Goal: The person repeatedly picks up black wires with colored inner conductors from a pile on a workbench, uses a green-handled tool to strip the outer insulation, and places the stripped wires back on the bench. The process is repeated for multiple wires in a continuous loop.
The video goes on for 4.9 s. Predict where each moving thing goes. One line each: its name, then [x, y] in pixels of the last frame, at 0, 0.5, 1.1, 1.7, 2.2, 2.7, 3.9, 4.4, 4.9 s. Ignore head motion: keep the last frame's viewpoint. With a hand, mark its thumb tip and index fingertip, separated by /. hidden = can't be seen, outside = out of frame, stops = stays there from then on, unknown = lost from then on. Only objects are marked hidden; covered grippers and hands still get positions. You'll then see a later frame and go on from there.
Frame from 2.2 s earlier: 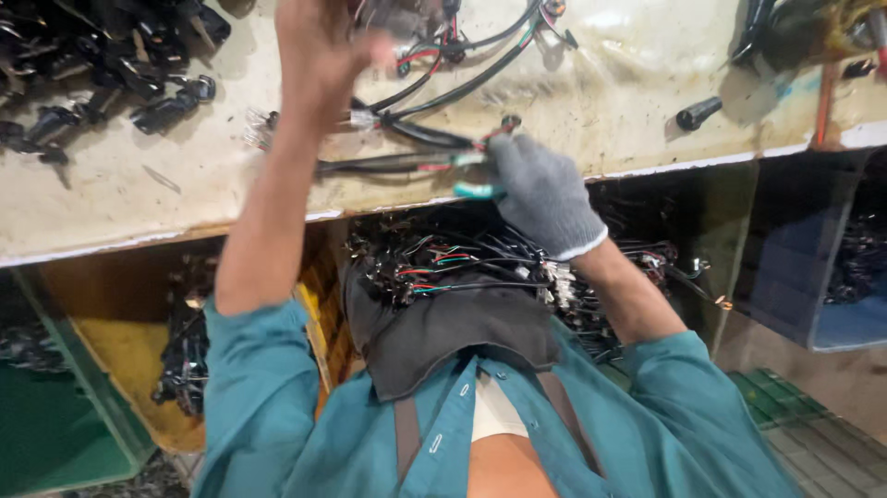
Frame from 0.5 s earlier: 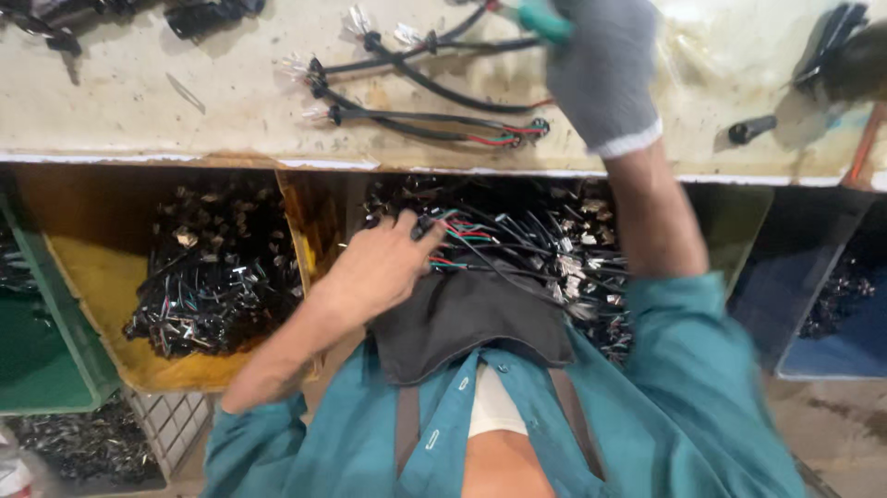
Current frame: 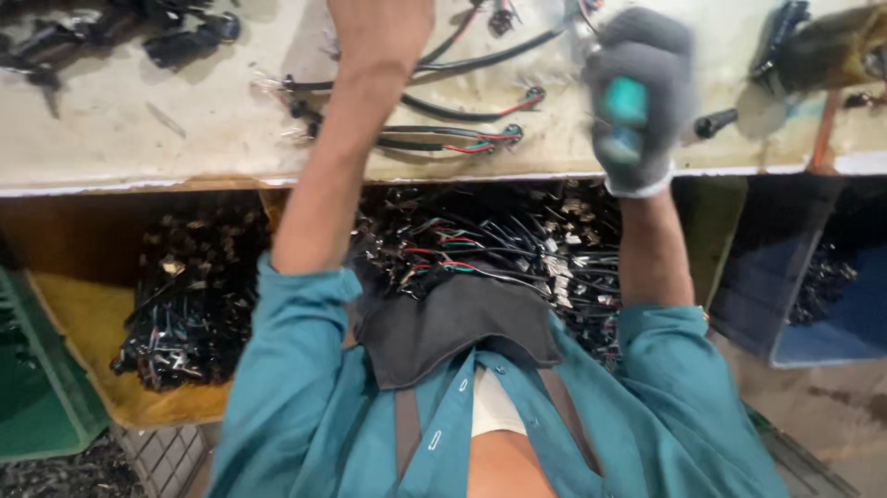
green-handled pliers: [625, 118] [544, 150] [512, 159] [674, 203] [501, 134] [508, 169] [739, 213] [510, 141] [521, 131]
black wire with colored leads: [585, 17] [464, 102] [434, 115] [412, 123] [502, 252] hidden hidden hidden hidden
black wire with colored leads: [413, 145] [413, 145] [413, 145] [413, 145] [413, 145] [419, 147] [457, 150] hidden hidden
black wire with colored leads: [443, 113] [443, 113] [443, 113] [443, 113] [443, 113] [443, 113] [443, 113] [425, 109] [454, 110]
black ignition lock barrel: hidden [406, 118] [430, 182] [453, 222] hidden hidden hidden hidden hidden
left hand: [422, 1]/[403, 5] [375, 136]/[406, 100] [442, 197]/[443, 169] [470, 228]/[471, 201] [443, 245]/[473, 205] unknown
right hand: [624, 73]/[628, 62] [555, 140]/[550, 112] [531, 147]/[537, 130] [540, 203]/[543, 184] [516, 136]/[523, 116] [530, 171]/[521, 150] [614, 206]/[613, 216] [522, 128]/[522, 113] [509, 160]/[522, 112]

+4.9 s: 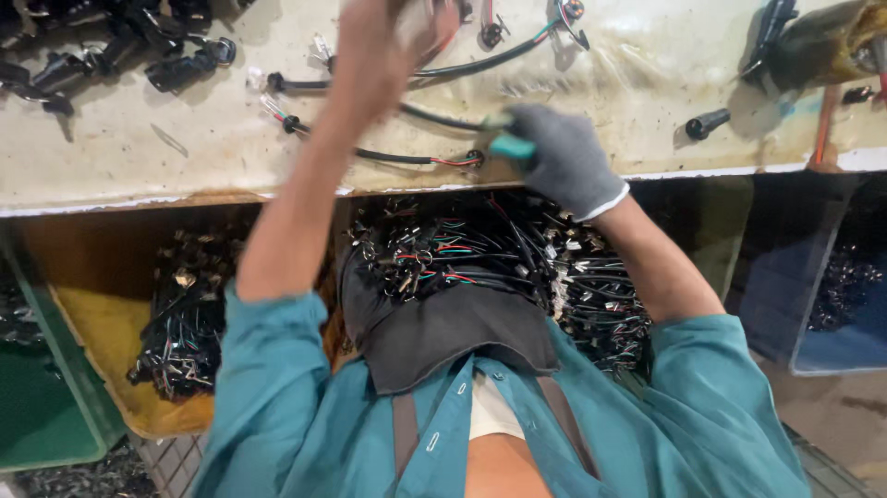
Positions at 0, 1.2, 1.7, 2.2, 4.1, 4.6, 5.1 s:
green-handled pliers: [507, 138] [477, 39] [478, 161] [599, 115] [485, 168] [566, 148] [528, 187]
black wire with colored leads: [381, 156] [381, 156] [410, 138] [474, 65] hidden hidden hidden
black wire with colored leads: [441, 120] [537, 214] [492, 298] [492, 298] hidden hidden hidden
black wire with colored leads: hidden hidden hidden hidden [458, 100] [512, 89] [483, 108]
black ignition lock barrel: [413, 21] hidden [423, 289] [423, 289] hidden hidden hidden
black ignition lock barrel: hidden hidden hidden hidden hidden [473, 197] [448, 212]
left hand: [444, 26]/outside [474, 273]/[507, 230] unknown
right hand: [498, 167]/[506, 120] [442, 53]/[453, 51] [499, 160]/[497, 133] [530, 164]/[541, 129] [494, 169]/[499, 146] [513, 171]/[513, 171] [476, 196]/[477, 181]

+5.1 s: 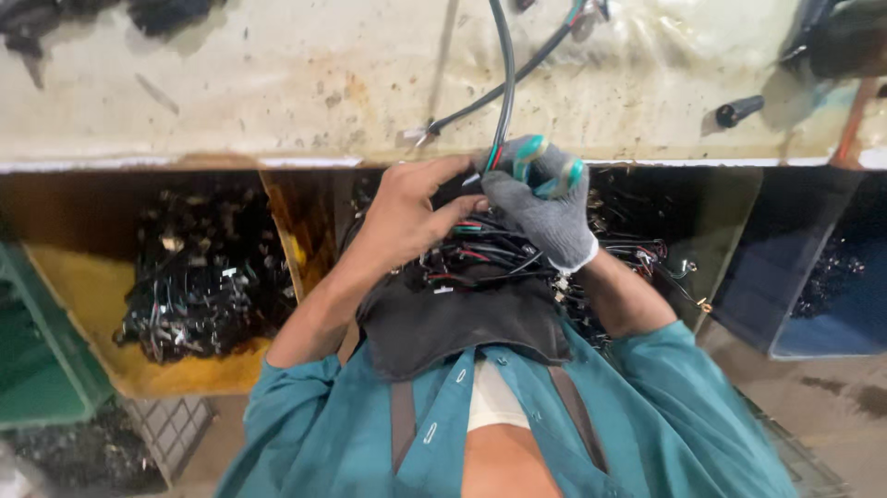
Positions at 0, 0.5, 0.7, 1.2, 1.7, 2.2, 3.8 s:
green-handled pliers: [547, 166] [669, 180] [666, 97] [571, 112] [620, 85] [573, 164] [584, 103]
black wire with colored leads: [507, 76] [488, 103] [533, 259] hidden hidden hidden hidden
black wire with colored leads: hidden hidden hidden [587, 27] [594, 30] [483, 70] hidden
black ignition lock barrel: [460, 188] [470, 224] hidden hidden hidden hidden hidden
black ignition lock barrel: hidden hidden hidden hidden [531, 4] [480, 180] hidden
left hand: [477, 207]/[473, 170] [488, 233]/[499, 187] [465, 247]/[530, 216] unknown
right hand: [492, 173]/[493, 156] [545, 184]/[546, 193] [606, 83]/[600, 107] [566, 123]/[592, 106] [569, 97]/[578, 96] [544, 160]/[541, 158] [578, 101]/[600, 82]

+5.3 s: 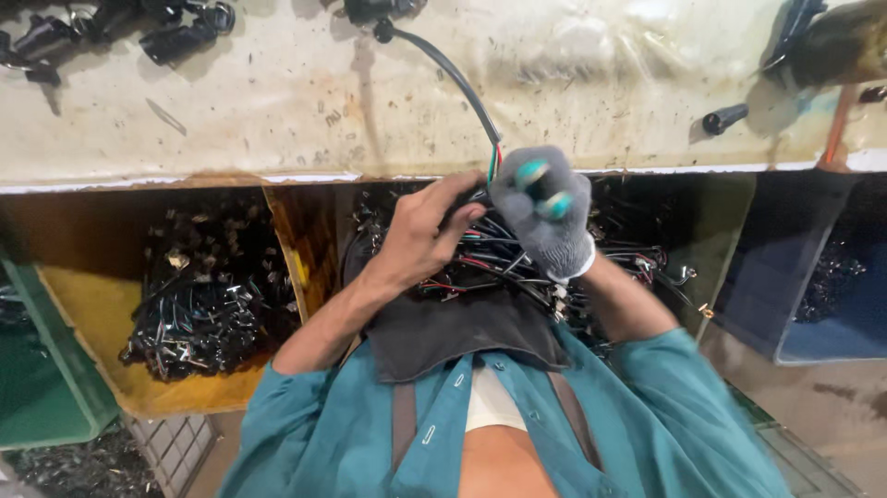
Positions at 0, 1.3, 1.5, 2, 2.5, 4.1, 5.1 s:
green-handled pliers: [542, 188] outside [545, 71] [602, 141] [563, 126] hidden [577, 145]
black wire with colored leads: [460, 83] [498, 269] hidden hidden hidden hidden hidden
black wire with colored leads: hidden hidden outside [519, 86] outside hidden hidden
black ignition lock barrel: hidden hidden [487, 26] [501, 18] [466, 142] hidden hidden
left hand: [476, 210]/[476, 178] [429, 281]/[435, 237] [421, 98]/[404, 23] [467, 76]/[501, 36] [457, 154]/[484, 127] [466, 161]/[491, 107] [544, 9]/outside
right hand: [508, 180]/[514, 170] outside [505, 56]/[522, 46] [560, 140]/[562, 126] [556, 125]/[564, 95] outside [590, 143]/[596, 121]

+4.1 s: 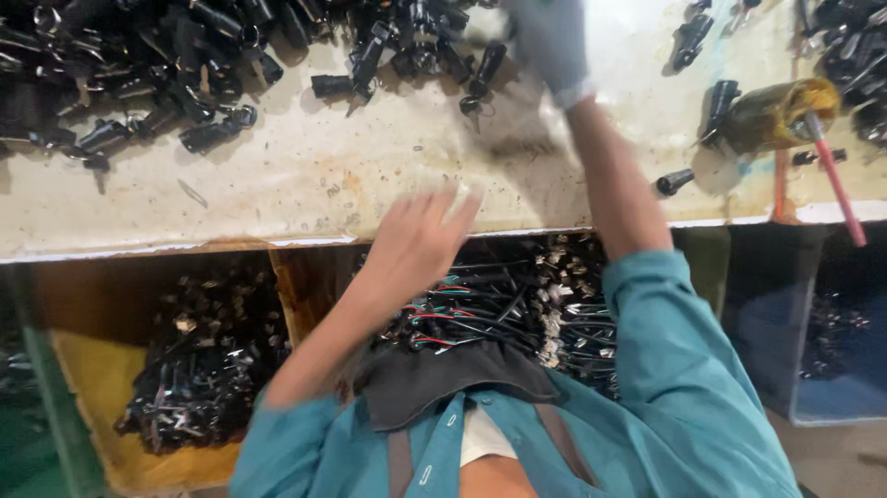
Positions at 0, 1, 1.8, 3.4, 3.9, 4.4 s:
green-handled pliers: hidden [549, 212] [553, 203] [526, 210] [709, 168] [645, 205]
black wire with colored leads: hidden [583, 115] [610, 128] hidden hidden hidden
black wire with colored leads: hidden [556, 110] [556, 110] [547, 117] [541, 146] [536, 140]
black ignition lock barrel: [488, 64] hidden [463, 235] hidden hidden hidden
black ignition lock barrel: hidden hidden hidden hidden [428, 144] [450, 178]
left hand: [450, 228]/[468, 183] [511, 106]/[516, 81] [467, 242]/[481, 229] unknown
right hand: [496, 16]/[498, 22] [561, 211]/[563, 192] [561, 197]/[564, 177] [530, 202]/[549, 198] [632, 174]/[641, 176] [598, 207]/[612, 198]

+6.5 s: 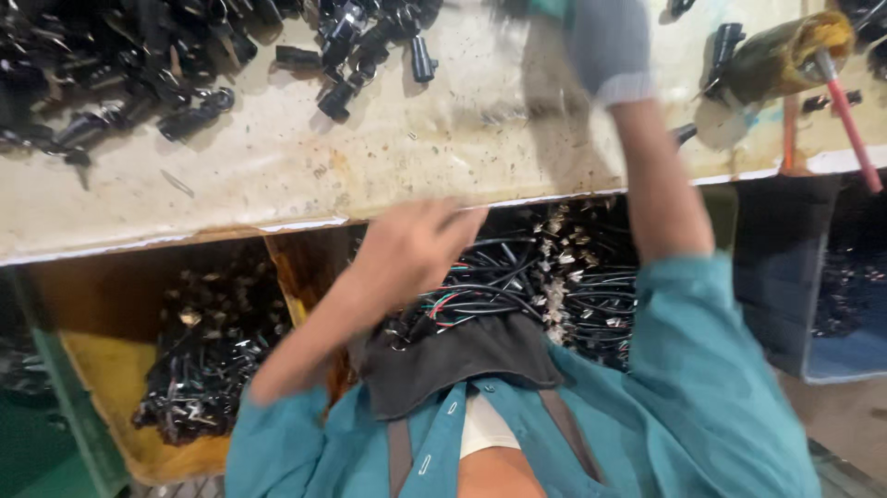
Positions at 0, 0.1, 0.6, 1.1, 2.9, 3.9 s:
green-handled pliers: hidden [545, 79] [528, 128] [516, 244] hidden [582, 221]
black wire with colored leads: hidden [499, 20] [486, 59] [493, 143] [414, 180] [331, 131]
black ignition lock barrel: hidden hidden [481, 165] [463, 223] [347, 163] [237, 116]
left hand: [462, 232]/[475, 204] [491, 129]/[519, 93] [476, 178]/[481, 150] [481, 230]/[489, 197] [354, 169]/[338, 138] [518, 185]/[512, 132]

